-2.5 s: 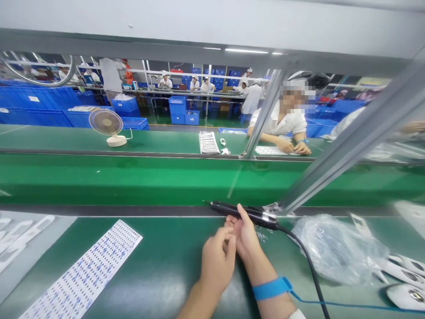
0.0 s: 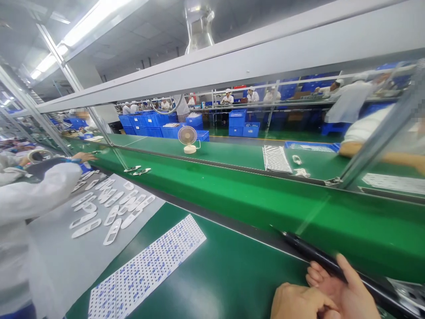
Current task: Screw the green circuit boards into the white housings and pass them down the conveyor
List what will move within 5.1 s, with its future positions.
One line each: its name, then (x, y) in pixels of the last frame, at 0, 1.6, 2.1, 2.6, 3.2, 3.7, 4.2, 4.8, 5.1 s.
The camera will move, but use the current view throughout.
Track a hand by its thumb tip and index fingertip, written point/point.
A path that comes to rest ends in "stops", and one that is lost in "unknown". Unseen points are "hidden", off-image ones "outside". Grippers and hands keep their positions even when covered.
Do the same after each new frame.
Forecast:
black electric screwdriver: (345, 271) hidden (351, 274) (349, 272) outside hidden hidden outside (399, 255)
white housing with green circuit board: (142, 172) (142, 172) (142, 172) (142, 172) (142, 172) (142, 172) (183, 181) (292, 263) (299, 270)
left hand: outside/(335, 316) (328, 307)/outside (328, 305)/outside (325, 302)/(334, 317) (328, 298)/(325, 311) (197, 181)/(194, 180) (188, 182)/(184, 178) (262, 238)/(258, 234) (275, 258)/(279, 257)

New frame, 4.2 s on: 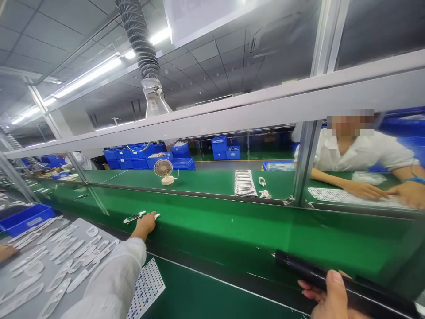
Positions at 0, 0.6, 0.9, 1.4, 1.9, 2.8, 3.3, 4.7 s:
black electric screwdriver: hidden (352, 306) (295, 275) (277, 273) (271, 269) (345, 285) (349, 288) (360, 301)
white housing with green circuit board: (152, 218) (213, 305) (218, 309) (226, 311) (227, 312) (243, 266) (241, 235) (276, 249)
left hand: (160, 219)/(156, 214) (222, 277)/(220, 271) (232, 299)/(235, 299) (246, 317)/(245, 313) (247, 318)/(246, 314) (243, 263)/(241, 262) (244, 238)/(243, 235) (241, 264)/(244, 258)

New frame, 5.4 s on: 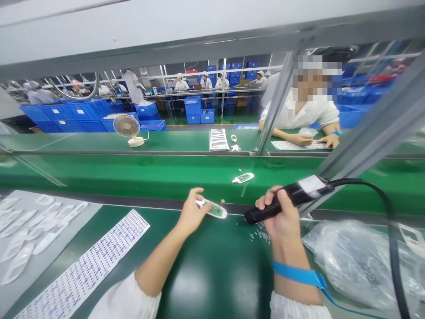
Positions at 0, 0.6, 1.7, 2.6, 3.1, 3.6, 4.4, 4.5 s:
black electric screwdriver: (288, 199) (263, 195) (248, 192) (294, 192) (299, 194) (297, 194) (294, 195) (293, 195)
white housing with green circuit board: (213, 209) (226, 228) (223, 229) (224, 221) (204, 172) (221, 175) stops
left hand: (207, 200)/(202, 190) (229, 233)/(224, 227) (228, 232)/(225, 228) (225, 224)/(225, 220) (206, 171)/(202, 171) (246, 224)/(247, 218) (243, 221)/(245, 223) (243, 221)/(246, 223)
right hand: (281, 189)/(274, 191) (242, 193)/(247, 194) (226, 198)/(232, 200) (272, 181)/(276, 188) (277, 181)/(280, 188) (277, 183)/(279, 187) stops

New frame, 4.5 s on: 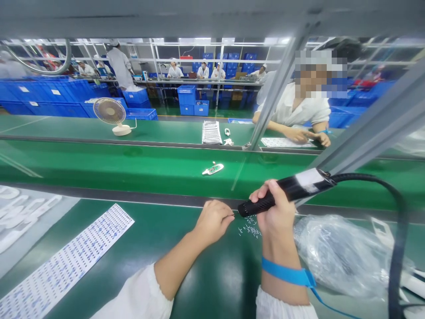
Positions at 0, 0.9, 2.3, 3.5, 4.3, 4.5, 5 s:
black electric screwdriver: (286, 192) (240, 202) (236, 206) stops
left hand: (233, 215)/(235, 217) (224, 237)/(224, 252) (227, 245)/(221, 258) (226, 242)/(222, 256) stops
right hand: (269, 179)/(269, 184) (221, 195)/(227, 194) (220, 195)/(219, 203) stops

